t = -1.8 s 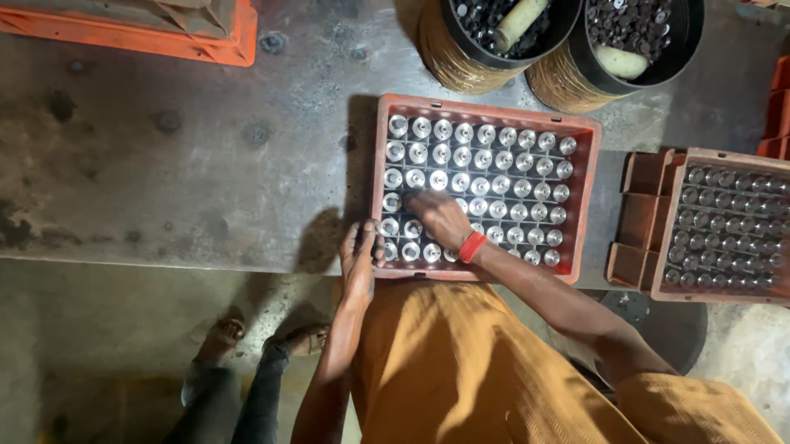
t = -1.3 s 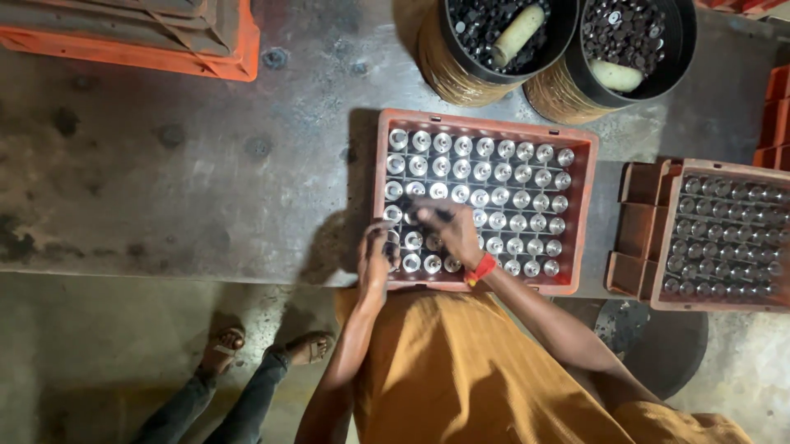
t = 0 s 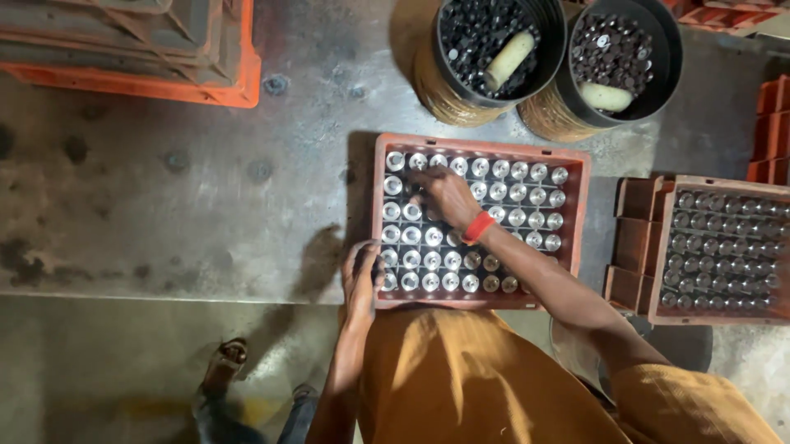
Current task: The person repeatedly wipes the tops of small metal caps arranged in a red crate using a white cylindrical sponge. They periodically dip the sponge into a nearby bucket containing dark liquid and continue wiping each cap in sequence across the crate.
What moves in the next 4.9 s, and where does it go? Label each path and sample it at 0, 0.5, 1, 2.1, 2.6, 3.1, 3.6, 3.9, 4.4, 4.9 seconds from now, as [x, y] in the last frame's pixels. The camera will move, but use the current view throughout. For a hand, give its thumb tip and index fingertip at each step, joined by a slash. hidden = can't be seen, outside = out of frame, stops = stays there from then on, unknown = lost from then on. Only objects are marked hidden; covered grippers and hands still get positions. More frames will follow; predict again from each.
handful of small black parts: [375, 269] [339, 300] [351, 317] hidden [376, 269] [381, 262] [408, 276] [389, 285] [399, 284] [405, 289]
left hand: [374, 248]/[378, 245] [327, 278]/[333, 271] [339, 296]/[344, 289] [417, 254]/[431, 248] [369, 249]/[380, 246] [377, 240]/[386, 229] [414, 263]/[419, 257] [385, 264]/[390, 263] [394, 264]/[402, 260] [406, 264]/[412, 260]
right hand: [418, 195]/[409, 172] [436, 42]/[445, 16] [458, 5]/outside [430, 277]/[432, 273] [422, 170]/[421, 152] [416, 168]/[408, 158] [418, 278]/[414, 262] [439, 294]/[431, 283] [434, 288]/[424, 276] [445, 258]/[450, 250]

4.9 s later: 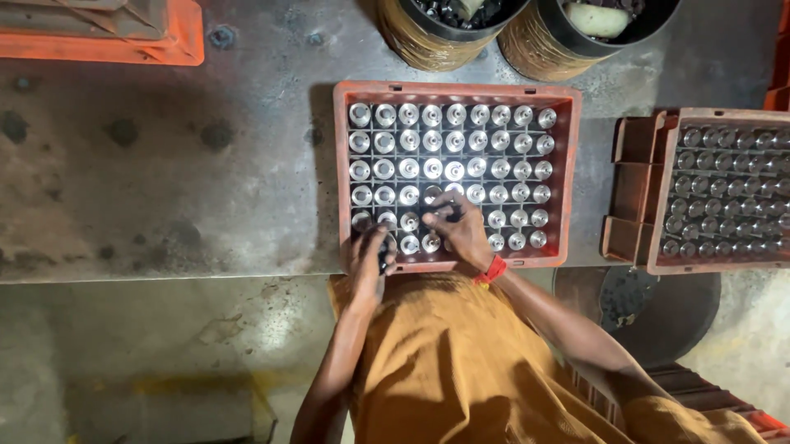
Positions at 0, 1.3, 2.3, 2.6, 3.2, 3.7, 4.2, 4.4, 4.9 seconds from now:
handful of small black parts: [384, 254] [377, 245] [389, 233] [386, 231] [383, 229] [384, 231] [381, 233] [392, 228] [390, 244]
left hand: [383, 227]/[390, 223] [379, 219]/[381, 213] [392, 210]/[396, 199] [377, 207]/[389, 206] [385, 207]/[392, 197] [377, 208]/[388, 209] [371, 209]/[382, 205] [384, 212]/[394, 205] [375, 225]/[385, 229]
right hand: [426, 218]/[432, 209] [426, 206]/[407, 191] [409, 197]/[407, 165] [417, 170]/[414, 157] [408, 156]/[411, 126] [419, 113]/[412, 94] [417, 119]/[408, 94] [415, 179]/[412, 166] [444, 233]/[439, 226]

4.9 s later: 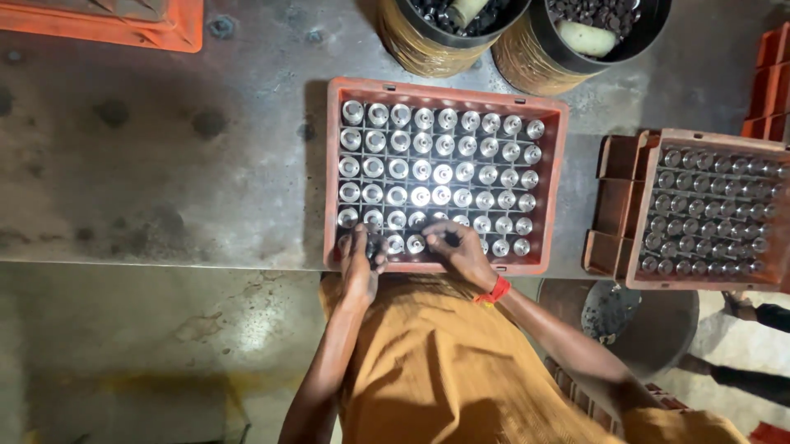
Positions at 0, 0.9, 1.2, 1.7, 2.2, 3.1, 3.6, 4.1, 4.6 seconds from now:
handful of small black parts: [374, 247] [386, 243] [383, 244] [389, 244] [393, 244] [398, 233] [372, 246] hidden hidden
left hand: [361, 226]/[370, 231] [378, 226]/[389, 225] [377, 221]/[389, 217] [380, 227]/[387, 221] [388, 220]/[400, 208] [395, 224]/[398, 211] [372, 223]/[379, 225] [353, 220]/[357, 218] [342, 202]/[350, 202]
right hand: [428, 239]/[425, 231] [432, 235]/[424, 216] [425, 233]/[416, 219] [431, 209]/[426, 190] [414, 218]/[412, 200] [408, 229]/[402, 204] [426, 154]/[425, 143] [471, 11]/[469, 2] outside

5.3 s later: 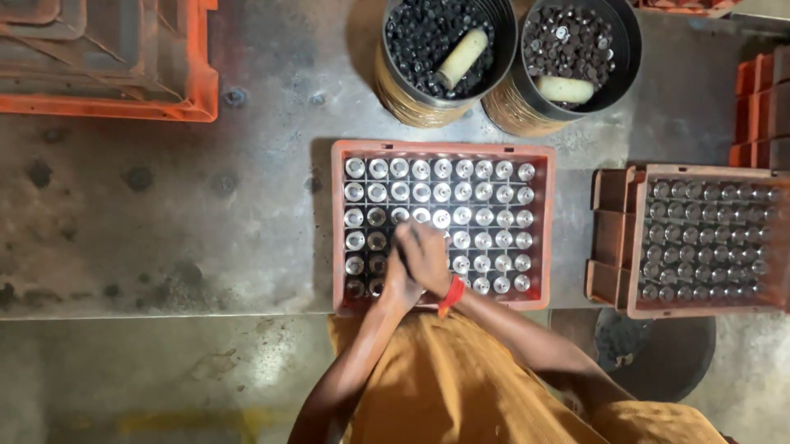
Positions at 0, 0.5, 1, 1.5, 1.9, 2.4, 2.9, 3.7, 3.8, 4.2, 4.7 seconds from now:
handful of small black parts: hidden [405, 263] [380, 266] [380, 260] [384, 264] [395, 284] [407, 290] [400, 282] [404, 282] [421, 294] [398, 278]
left hand: [397, 236]/[421, 227] [395, 233]/[413, 229] [372, 242]/[380, 241] [367, 242]/[380, 243] [377, 244]/[384, 242] [392, 265]/[402, 262] [406, 264]/[408, 266] [394, 260]/[403, 266] [399, 257]/[411, 267] [424, 267]/[430, 283] [394, 257]/[407, 259]
right hand: [401, 228]/[402, 235] [399, 249]/[395, 246] [443, 196]/[434, 192] [433, 174]/[425, 162] [417, 194]/[415, 172] [449, 278]/[449, 266] [442, 290]/[435, 272] [440, 258]/[434, 247] [435, 259]/[437, 248] [431, 279]/[428, 269] [449, 245]/[442, 231]

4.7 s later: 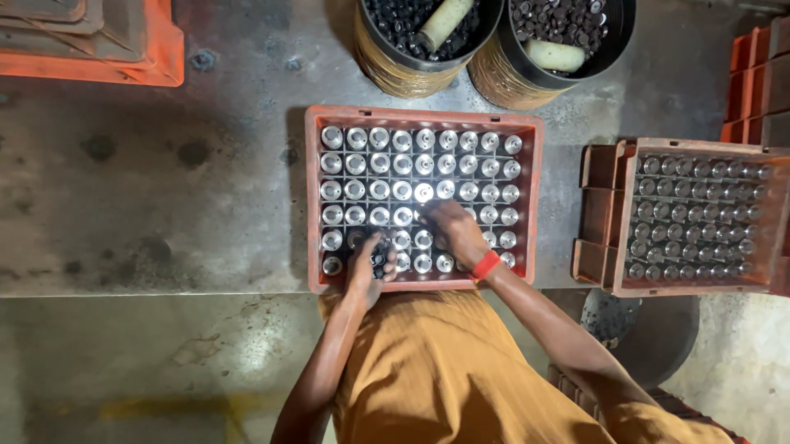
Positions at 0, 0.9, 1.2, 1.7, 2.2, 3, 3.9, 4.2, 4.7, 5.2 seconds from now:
handful of small black parts: [380, 257] [376, 260] [376, 256] [380, 260] [370, 254] [360, 260] [383, 272] [384, 271] [402, 268] [387, 268]
left hand: [376, 235]/[389, 237] [375, 237]/[384, 242] [373, 231]/[383, 235] [376, 234]/[388, 239] [363, 231]/[375, 233] [356, 238]/[363, 236] [378, 247]/[395, 251] [385, 251]/[391, 252] [409, 246]/[420, 237] [386, 247]/[398, 245]
right hand: [433, 222]/[425, 208] [428, 200]/[428, 187] [420, 197]/[424, 184] [424, 216]/[419, 200] [429, 168]/[421, 159] [438, 150]/[435, 135] [433, 258]/[432, 243] [452, 275]/[449, 263] [443, 262]/[444, 244] [451, 255]/[447, 241]

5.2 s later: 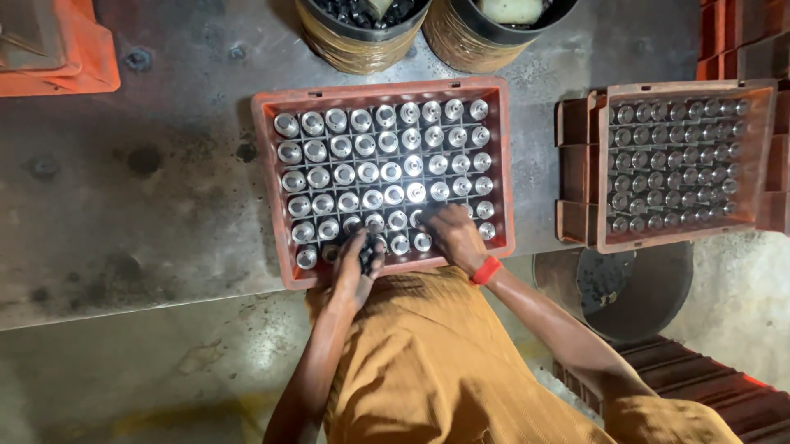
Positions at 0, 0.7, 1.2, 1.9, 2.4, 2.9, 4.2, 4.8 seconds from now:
handful of small black parts: [368, 253] [373, 248] [374, 244] [365, 243] [372, 243] [361, 241] [381, 250] [387, 264]
left hand: [364, 232]/[376, 228] [370, 222]/[381, 220] [378, 223]/[388, 214] [357, 221]/[369, 226] [362, 218]/[379, 220] [352, 217]/[368, 213] [378, 233]/[381, 212] [385, 240]/[391, 244]
right hand: [431, 231]/[425, 217] [422, 207]/[422, 196] [415, 217]/[413, 189] [420, 172]/[414, 160] [408, 189]/[406, 179] [425, 139]/[406, 131] [408, 207]/[397, 199] [450, 251]/[444, 238]

